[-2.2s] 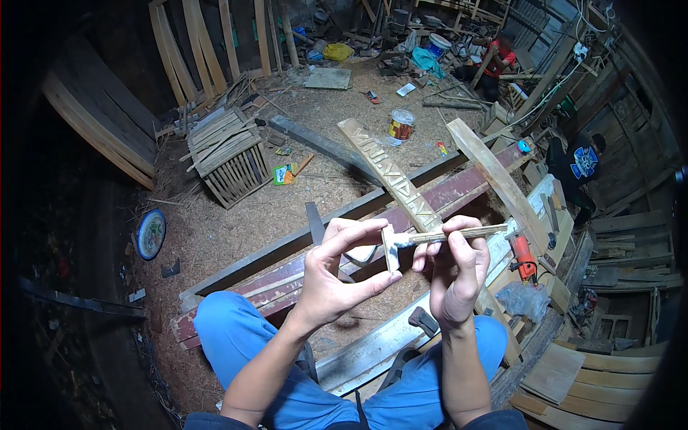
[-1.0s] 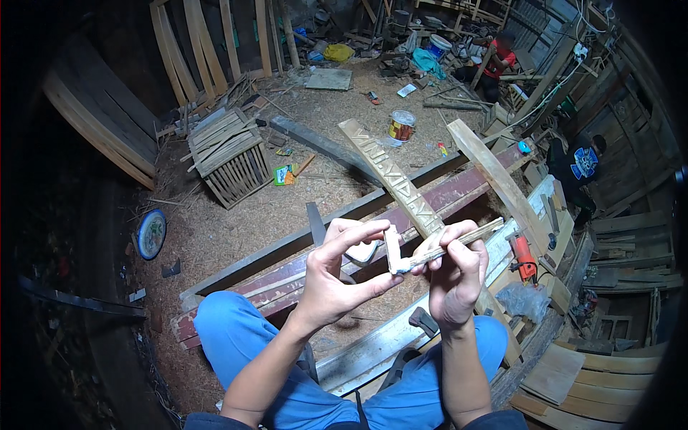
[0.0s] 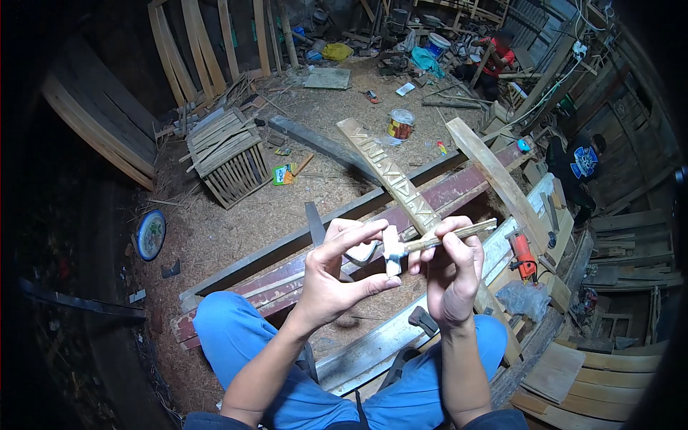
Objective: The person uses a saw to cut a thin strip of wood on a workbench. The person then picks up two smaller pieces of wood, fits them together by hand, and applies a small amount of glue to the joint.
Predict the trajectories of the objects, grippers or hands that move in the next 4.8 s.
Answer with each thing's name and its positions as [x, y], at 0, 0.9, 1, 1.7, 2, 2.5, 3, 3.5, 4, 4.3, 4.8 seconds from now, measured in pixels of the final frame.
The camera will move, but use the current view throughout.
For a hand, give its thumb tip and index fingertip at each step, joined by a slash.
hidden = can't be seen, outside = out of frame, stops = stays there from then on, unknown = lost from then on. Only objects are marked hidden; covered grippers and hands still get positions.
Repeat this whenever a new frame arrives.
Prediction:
small pale wood block: [391, 250] [388, 248] [386, 249] [390, 255] [390, 260] [392, 262] [389, 266] [390, 270] stops
thin wooden glue stick: [442, 238] [434, 227] [432, 227] [418, 233] [414, 239] [422, 237] [414, 246] [414, 249] [418, 244] [418, 244] [415, 250]
left hand: [395, 284]/[383, 221] [391, 281]/[379, 214] [390, 281]/[377, 213] [387, 289]/[378, 217] [384, 294]/[380, 223] [384, 301]/[383, 227] [387, 298]/[380, 225] [390, 303]/[389, 235] [385, 306]/[386, 238] [381, 305]/[380, 236] [383, 305]/[382, 233]
right hand: [450, 231]/[439, 225] [443, 234]/[435, 213] [440, 235]/[433, 213] [418, 243]/[412, 224] [414, 249]/[410, 230] [421, 249]/[419, 231] [414, 256]/[411, 238] [413, 260]/[409, 242] [420, 259]/[415, 241] [421, 257]/[415, 241] [416, 260]/[411, 242]

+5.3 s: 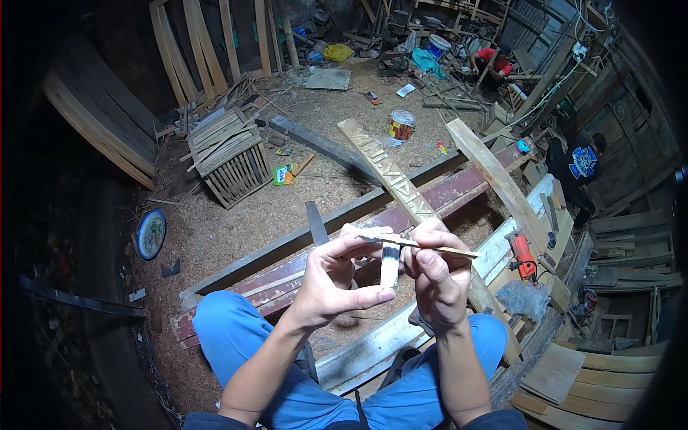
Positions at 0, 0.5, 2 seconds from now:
small pale wood block: [390, 263] [383, 254] [364, 236]
thin wooden glue stick: [418, 245] [408, 245] [396, 258]
left hand: [386, 299]/[385, 228] [383, 291]/[375, 223] [371, 271]/[353, 204]
right hand: [417, 257]/[413, 238] [410, 258]/[404, 239] [397, 272]/[390, 253]

